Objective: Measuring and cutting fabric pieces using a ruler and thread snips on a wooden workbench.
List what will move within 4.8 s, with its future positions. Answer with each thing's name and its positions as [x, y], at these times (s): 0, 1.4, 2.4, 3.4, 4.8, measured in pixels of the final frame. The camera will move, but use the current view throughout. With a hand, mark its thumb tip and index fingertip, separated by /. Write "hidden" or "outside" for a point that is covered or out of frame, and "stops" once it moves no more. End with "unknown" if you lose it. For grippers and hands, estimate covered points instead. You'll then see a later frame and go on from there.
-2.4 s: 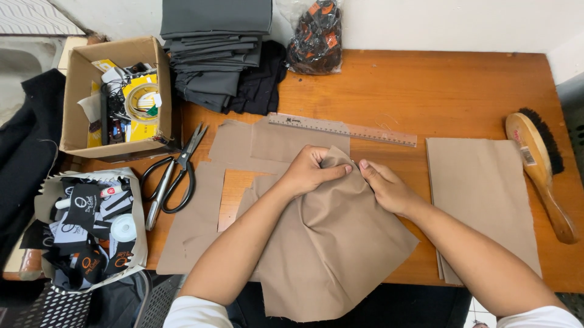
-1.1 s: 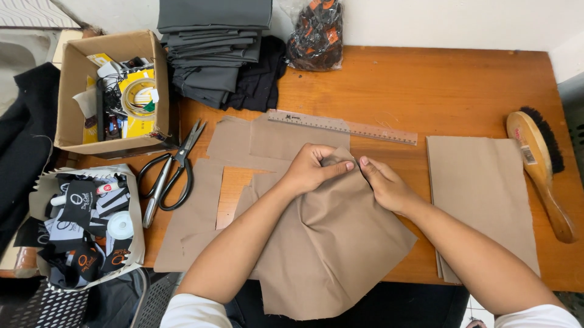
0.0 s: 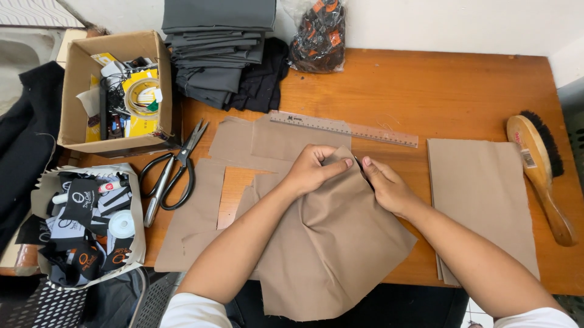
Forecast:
black thread snips: [368, 180] hidden [378, 156] [387, 149] [380, 154]
left hand: [355, 163]/[355, 163] [354, 165]/[354, 167] [352, 175]/[350, 176] [353, 177]/[350, 178] [352, 169]/[352, 169]
right hand: [365, 163]/[342, 168] [368, 165]/[346, 171] [362, 156]/[358, 157] [373, 148]/[368, 149] [362, 154]/[362, 152]

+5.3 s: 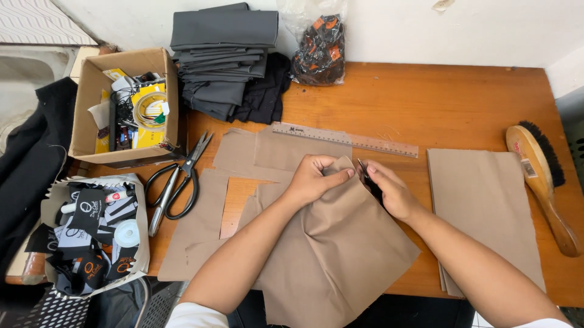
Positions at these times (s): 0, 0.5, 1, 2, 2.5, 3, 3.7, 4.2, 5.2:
right hand: [370, 166]/[353, 169] [366, 171]/[348, 176] [366, 170]/[355, 186] [366, 170]/[349, 181] [366, 169]/[348, 180] [366, 170]/[353, 186] [367, 168]/[353, 186] [365, 168]/[356, 186] [361, 169]/[358, 190]

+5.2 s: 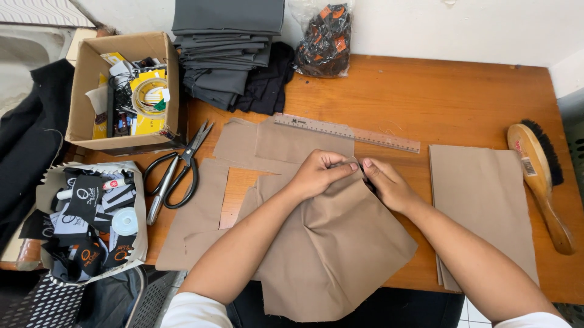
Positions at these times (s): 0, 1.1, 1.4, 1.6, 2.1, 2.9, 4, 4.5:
right hand: [365, 162]/[361, 183] [364, 161]/[362, 182] [364, 159]/[362, 182] [365, 161]/[362, 184] [366, 161]/[363, 183] [364, 159]/[357, 181] [364, 161]/[350, 175] [365, 159]/[355, 179]

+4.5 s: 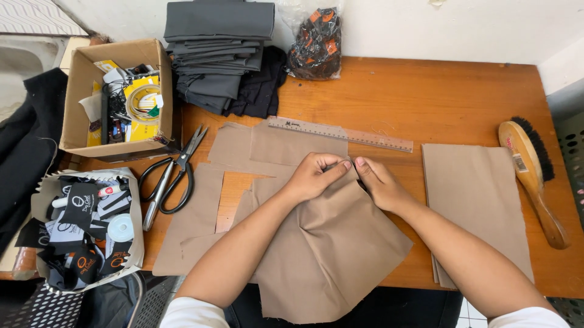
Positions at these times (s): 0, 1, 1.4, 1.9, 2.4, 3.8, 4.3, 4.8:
right hand: [358, 160]/[349, 179] [358, 161]/[346, 177] [358, 160]/[345, 178] [358, 161]/[347, 179] [360, 161]/[354, 182] [361, 155]/[363, 183] stops

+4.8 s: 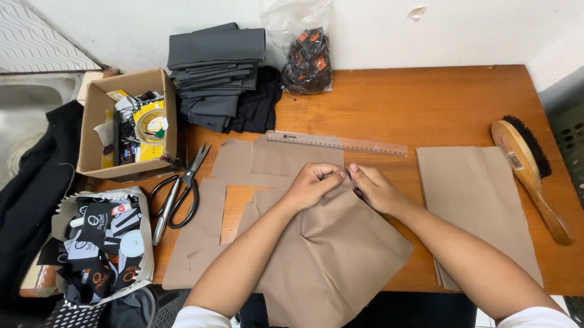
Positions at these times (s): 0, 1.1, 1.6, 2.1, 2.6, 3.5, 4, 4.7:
large tan fabric piece: [326, 247] [317, 239] [312, 243] [333, 242] [323, 250] [337, 239] [331, 246] [329, 257]
black thread snips: [358, 190] [361, 187] [401, 233] [429, 315] [422, 326] [439, 323] outside outside
left hand: [342, 177]/[343, 185] [308, 142]/[311, 144] [315, 144]/[315, 142] [403, 163]/[381, 152] [332, 268]/[326, 226] [284, 241]/[294, 205] outside [331, 312]/[350, 311]
right hand: [353, 165]/[357, 189] [337, 204]/[338, 198] [383, 244]/[384, 229] [403, 307]/[406, 299] [399, 319]/[397, 323] [417, 321]/[418, 318] outside outside

